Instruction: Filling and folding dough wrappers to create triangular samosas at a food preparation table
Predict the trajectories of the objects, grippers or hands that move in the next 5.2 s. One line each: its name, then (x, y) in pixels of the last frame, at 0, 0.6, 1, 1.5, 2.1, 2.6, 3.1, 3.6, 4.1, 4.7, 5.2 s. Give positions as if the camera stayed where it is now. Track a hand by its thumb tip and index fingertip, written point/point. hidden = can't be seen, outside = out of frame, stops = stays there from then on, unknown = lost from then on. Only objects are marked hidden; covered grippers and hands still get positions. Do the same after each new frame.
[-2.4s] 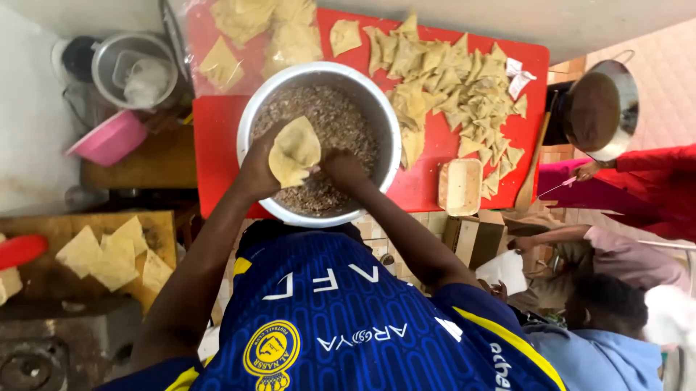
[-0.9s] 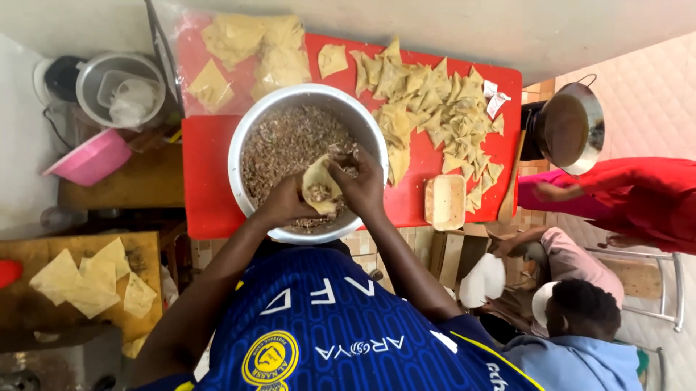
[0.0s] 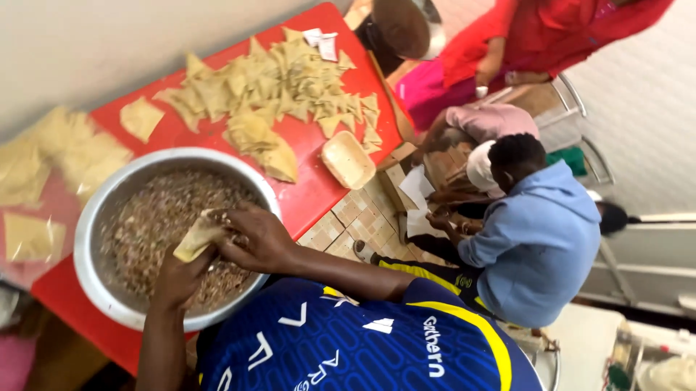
yellow samosa dough wrapper: (199, 236) (246, 203) (253, 193) (267, 174) (292, 174) (283, 166) (283, 97) hidden hidden hidden hidden
yellow samosa dough wrapper: hidden hidden hidden hidden hidden hidden hidden (279, 166) (269, 150) (231, 188) (173, 215)
left hand: (229, 241)/(225, 243) (229, 186)/(247, 168) (255, 194)/(253, 186) (276, 179)/(271, 165) (300, 192)/(287, 165) (291, 170)/(274, 147) (288, 101)/(281, 88) (263, 125)/(255, 113) (266, 169)/(252, 152) (231, 203)/(217, 191) (178, 216)/(145, 203)
right hand: (212, 245)/(219, 227) (250, 205)/(252, 194) (328, 186)/(331, 173) (343, 187)/(346, 181) (308, 191)/(307, 162) (290, 184)/(303, 160) (335, 165)/(333, 165) (290, 167)/(288, 162) (279, 152)/(279, 139) (238, 195)/(237, 180) (180, 218)/(175, 208)

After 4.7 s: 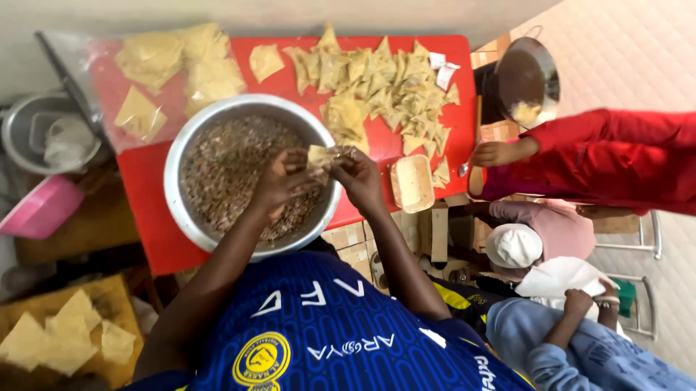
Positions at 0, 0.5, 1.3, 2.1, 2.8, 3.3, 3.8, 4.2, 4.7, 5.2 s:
yellow samosa dough wrapper: (322, 159) (275, 158) (232, 183) (228, 178) (247, 179) (237, 182) (239, 175) (253, 182) (274, 184) (317, 174)
metal filling spoon: (285, 199) (285, 199) (273, 205) (282, 170) (259, 187) (258, 221) (258, 221) (258, 221) hidden hidden
left hand: (314, 171)/(307, 155) (275, 161)/(259, 137) (250, 208)/(229, 160) (247, 200)/(225, 157) (264, 197)/(253, 163) (260, 204)/(237, 160) (273, 196)/(259, 184) (272, 200)/(275, 193) (295, 182)/(299, 177) (321, 173)/(320, 164)
right hand: (326, 167)/(332, 155) (281, 164)/(283, 154) (286, 203)/(284, 200) (304, 181)/(308, 175) (283, 192)/(293, 186) (256, 185)/(261, 156) (274, 198)/(256, 183) (267, 191)/(261, 194) (291, 195)/(293, 186) (390, 197)/(396, 185)

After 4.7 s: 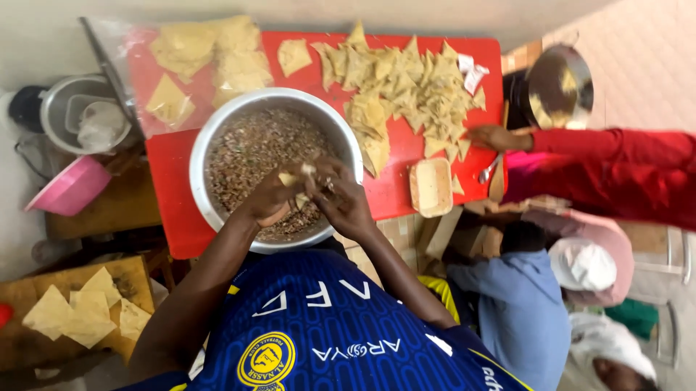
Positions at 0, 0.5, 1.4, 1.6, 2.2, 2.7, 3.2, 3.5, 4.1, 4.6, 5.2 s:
yellow samosa dough wrapper: (295, 181) (335, 173) (344, 169) (379, 175) (357, 155) (428, 167) (411, 104) hidden hidden hidden hidden
yellow samosa dough wrapper: hidden hidden hidden hidden hidden hidden (378, 152) (370, 152) (346, 151) (319, 161) (286, 177)
left hand: (315, 180)/(319, 175) (340, 173)/(339, 163) (344, 180)/(348, 162) (384, 191)/(389, 162) (360, 155)/(355, 134) (424, 176)/(427, 167) (417, 118)/(420, 102) (368, 126)/(364, 115) (354, 163)/(353, 142) (312, 161)/(308, 148) (289, 203)/(287, 147)
right hand: (310, 193)/(313, 184) (407, 201)/(413, 189) (418, 187)/(433, 188) (406, 189)/(420, 168) (353, 179)/(382, 152) (424, 174)/(441, 167) (377, 170)/(384, 156) (369, 168)/(378, 148) (370, 147)/(374, 143) (325, 156)/(333, 139) (296, 153)/(292, 140)

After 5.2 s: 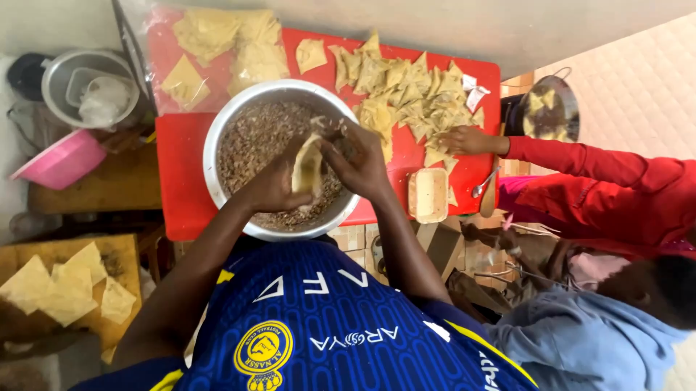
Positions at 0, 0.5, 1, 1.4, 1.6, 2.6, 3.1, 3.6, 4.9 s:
yellow samosa dough wrapper: (308, 166) (258, 162) (247, 159) (251, 158) (264, 157) (246, 158) (281, 161) (287, 144) (346, 158)
metal filling spoon: hidden hidden hidden (306, 194) (318, 163) (295, 191) hidden hidden hidden
left hand: (306, 192)/(312, 138) (278, 203)/(267, 144) (266, 202)/(254, 139) (266, 194)/(253, 135) (274, 190)/(263, 134) (260, 190)/(249, 140) (289, 190)/(290, 141) (308, 182)/(298, 159) (353, 155)/(351, 152)
right hand: (322, 144)/(321, 131) (290, 180)/(293, 171) (304, 181)/(295, 176) (332, 192)/(330, 190) (346, 174)/(340, 169) (321, 189)/(320, 186) (326, 166)/(331, 161) (314, 175)/(307, 168) (365, 164)/(376, 159)

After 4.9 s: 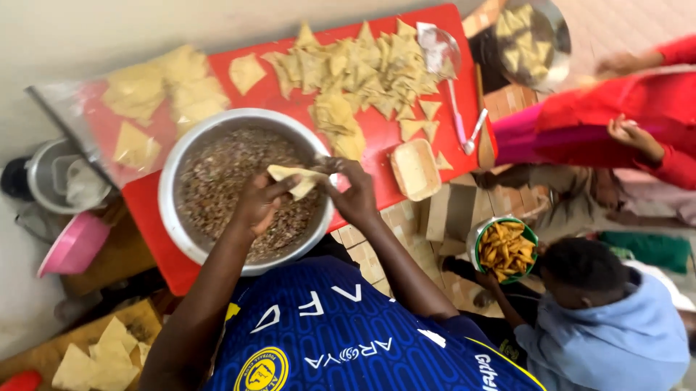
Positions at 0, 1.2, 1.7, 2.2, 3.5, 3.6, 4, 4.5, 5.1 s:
yellow samosa dough wrapper: (297, 179) (331, 175) (285, 154) (338, 144) hidden hidden hidden hidden hidden
yellow samosa dough wrapper: hidden hidden hidden hidden (351, 151) (351, 151) (325, 153) (287, 170) (245, 188)
left hand: (302, 175)/(302, 170) (331, 187)/(333, 157) (286, 155)/(286, 152) (301, 147)/(293, 128) (326, 142)/(318, 131) (321, 161)/(318, 152) (331, 179)/(330, 147) (282, 185)/(264, 161) (268, 254)/(242, 184)
right hand: (319, 178)/(326, 170) (399, 168)/(421, 162) (289, 187)/(300, 174) (338, 156)/(354, 134) (365, 155)/(366, 145) (376, 145)/(378, 133) (365, 141)/(365, 129) (293, 179)/(300, 172) (237, 156)/(235, 155)

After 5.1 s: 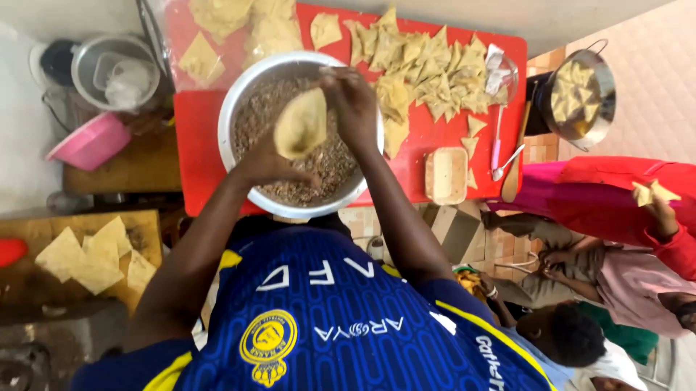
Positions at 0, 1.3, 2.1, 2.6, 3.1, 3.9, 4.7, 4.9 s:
yellow samosa dough wrapper: (301, 124) (287, 133) (263, 130) (298, 126) (290, 111) (306, 143) (352, 140) (365, 139)
metal filling spoon: hidden (340, 130) (303, 186) (326, 109) (298, 143) hidden hidden hidden
left hand: (318, 183)/(311, 111) (298, 154)/(286, 105) (274, 143)/(262, 106) (314, 147)/(306, 103) (312, 139)/(298, 116) (325, 157)/(328, 135) (377, 133)/(375, 125) (390, 134)/(390, 121)
right hand: (326, 76)/(319, 79) (359, 143)/(356, 122) (320, 182)/(320, 177) (350, 117)/(349, 110) (318, 151)/(307, 118) (319, 138)/(318, 140) (434, 205)/(442, 196) (428, 199)/(436, 189)

